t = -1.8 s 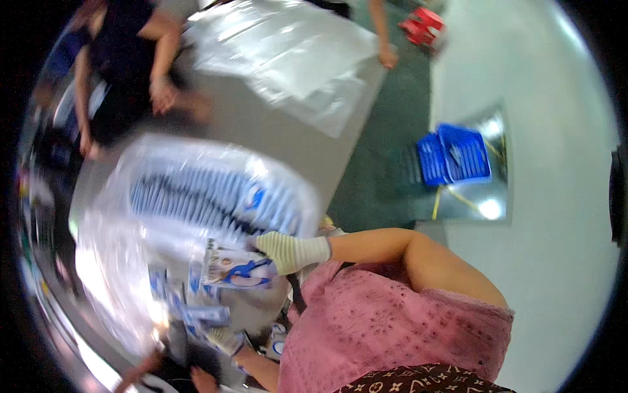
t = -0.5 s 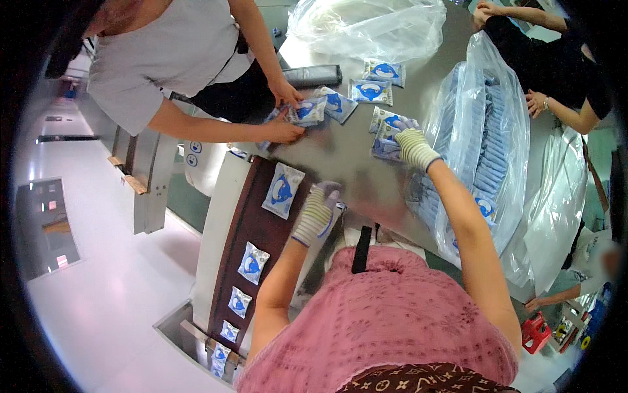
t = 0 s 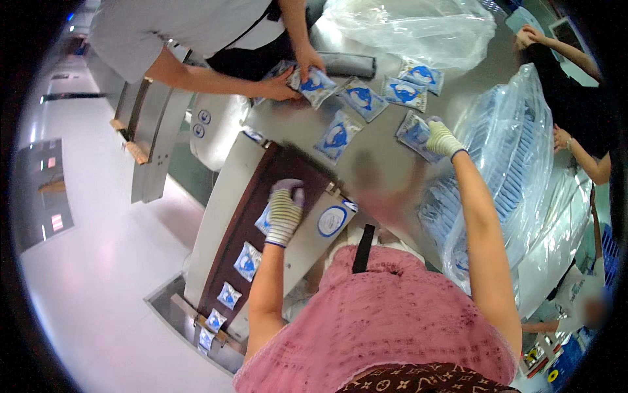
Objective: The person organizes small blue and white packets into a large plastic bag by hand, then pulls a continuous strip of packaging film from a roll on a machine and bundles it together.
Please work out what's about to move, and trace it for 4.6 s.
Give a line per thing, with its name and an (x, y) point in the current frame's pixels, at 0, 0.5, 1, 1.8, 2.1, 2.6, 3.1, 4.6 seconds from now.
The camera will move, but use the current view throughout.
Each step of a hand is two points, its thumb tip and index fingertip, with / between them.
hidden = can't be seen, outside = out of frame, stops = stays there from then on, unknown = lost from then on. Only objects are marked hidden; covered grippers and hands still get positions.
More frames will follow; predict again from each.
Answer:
stack of blue and white packets: (418, 135) (399, 157) (454, 174) (487, 256) (495, 264) stops
stack of blue and white packets: hidden hidden hidden hidden hidden (276, 203) (333, 161) (404, 118)
left hand: (301, 191)/(299, 183) (333, 146)/(320, 132) (428, 152)/(432, 130) (473, 264)/(482, 257) (488, 254)/(496, 237) (278, 212)/(260, 196) (342, 173)/(321, 156) (399, 135)/(406, 93)
right hand: (421, 145)/(425, 125) (396, 160)/(395, 148) (446, 192)/(448, 161) (484, 256)/(487, 243) (485, 267)/(503, 238) (486, 249)/(502, 230) (490, 250)/(504, 231) (485, 256)/(502, 238)

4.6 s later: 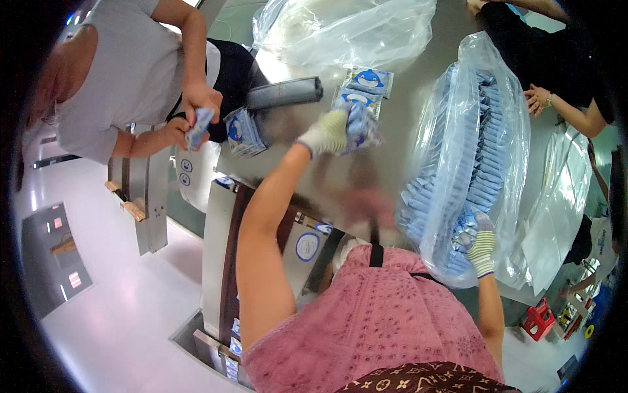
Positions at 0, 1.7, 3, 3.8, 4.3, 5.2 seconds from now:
stack of blue and white packets: (357, 126) (470, 193) hidden hidden hidden hidden
stack of blue and white packets: hidden hidden (275, 199) (367, 175) (369, 134) (487, 160)
left hand: (355, 141)/(355, 104) (473, 186)/(475, 182) (277, 213)/(263, 201) (368, 187)/(361, 173) (378, 134)/(358, 112) (488, 156)/(490, 151)
right hand: (465, 235)/(478, 215) (506, 207)/(514, 193) (493, 184)/(499, 176) (487, 191)/(492, 183) (480, 207)/(490, 186) (519, 171)/(503, 157)

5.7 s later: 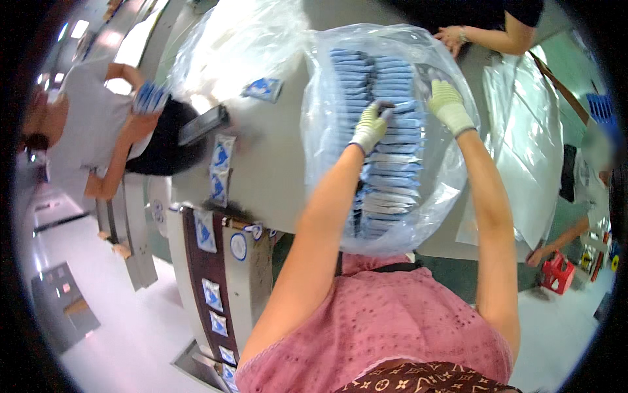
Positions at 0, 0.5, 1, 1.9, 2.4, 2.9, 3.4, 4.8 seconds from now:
stack of blue and white packets: hidden (200, 303) (202, 262) (278, 185) (218, 135) (292, 59) (333, 226) hidden
left hand: (393, 114)/(395, 110) (255, 196)/(252, 185) (217, 248)/(213, 246) (296, 186)/(290, 175) (253, 112)/(244, 117) (334, 88)/(309, 73) (365, 174)/(363, 154) (203, 352)/(204, 349)
right hand: (425, 93)/(433, 84) (405, 114)/(409, 101) (414, 108)/(419, 99) (414, 110)/(419, 99) (418, 104)/(423, 96) (410, 110)/(416, 93) (423, 230)/(432, 201) (262, 323)/(251, 313)

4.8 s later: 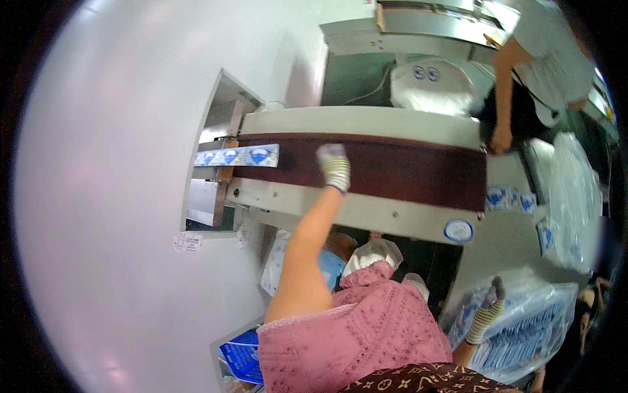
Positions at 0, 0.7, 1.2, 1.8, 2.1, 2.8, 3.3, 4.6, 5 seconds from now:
blue and white packaging film strip: (238, 156) (259, 154) (259, 152) (279, 155) (289, 157) (297, 148) (311, 148) (309, 150) (306, 148)
left hand: (352, 147)/(350, 145) (305, 147)/(312, 150) (349, 164)/(348, 159) (287, 158)/(298, 158) (262, 153)/(273, 148) (259, 149)/(268, 145) (260, 148)/(270, 142) (295, 141)/(301, 143) (318, 141)/(323, 145)
right hand: (497, 293)/(503, 284) (364, 171)/(362, 164) (309, 168)/(312, 155) (354, 170)/(358, 170) (374, 175)/(375, 177) (426, 163)/(424, 169) (456, 169)/(451, 168) (457, 126)/(454, 120) (330, 180)/(338, 171)

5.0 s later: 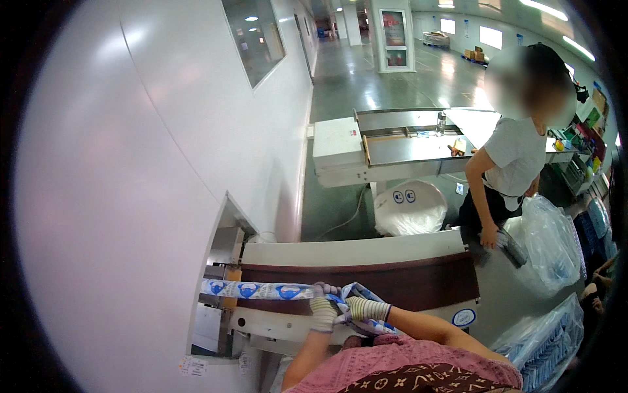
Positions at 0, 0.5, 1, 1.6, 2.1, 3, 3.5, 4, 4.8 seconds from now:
blue and white packaging film strip: (319, 293) (323, 289) (332, 289) (344, 284) (350, 284) (345, 295) (344, 292) (345, 300) (301, 293)
left hand: (318, 283)/(322, 286) (272, 280)/(276, 281) (254, 276)/(258, 276) (263, 281)/(267, 280) (264, 278)/(265, 278) (318, 289)/(314, 287) (357, 293)/(351, 289) (422, 314)/(434, 267) (321, 312)/(321, 286)
right hand: (337, 317)/(339, 307) (377, 293)/(380, 295) (419, 295)/(423, 299) (452, 270)/(452, 276) (480, 265)/(478, 267) (357, 279)/(363, 269) (363, 308)/(362, 293) (412, 293)/(421, 268) (473, 274)/(483, 255)

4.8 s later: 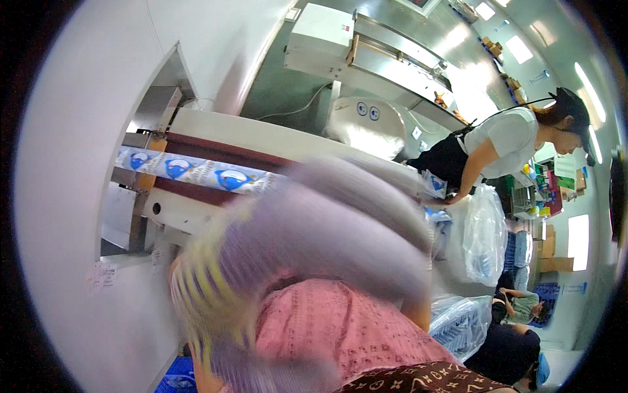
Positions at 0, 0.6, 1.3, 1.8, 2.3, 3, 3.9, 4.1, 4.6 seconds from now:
blue and white packaging film strip: (234, 180) (298, 195) (305, 200) (294, 185) (310, 195) (301, 199) (315, 156) (301, 139) (273, 172)
left hand: (369, 272)/(397, 223) (182, 166)/(193, 163) (259, 188)/(255, 179) (313, 198)/(297, 179) (316, 192)/(319, 191) (168, 164)/(181, 159) (222, 156)/(216, 155) (237, 172)/(233, 169) (276, 184)/(279, 175)
right hand: (425, 225)/(439, 212) (444, 230)/(446, 220) (389, 196)/(389, 183) (317, 216)/(317, 203) (365, 211)/(376, 209) (414, 228)/(422, 227) (428, 229)/(422, 229) (372, 196)/(367, 184) (289, 180)/(277, 178)

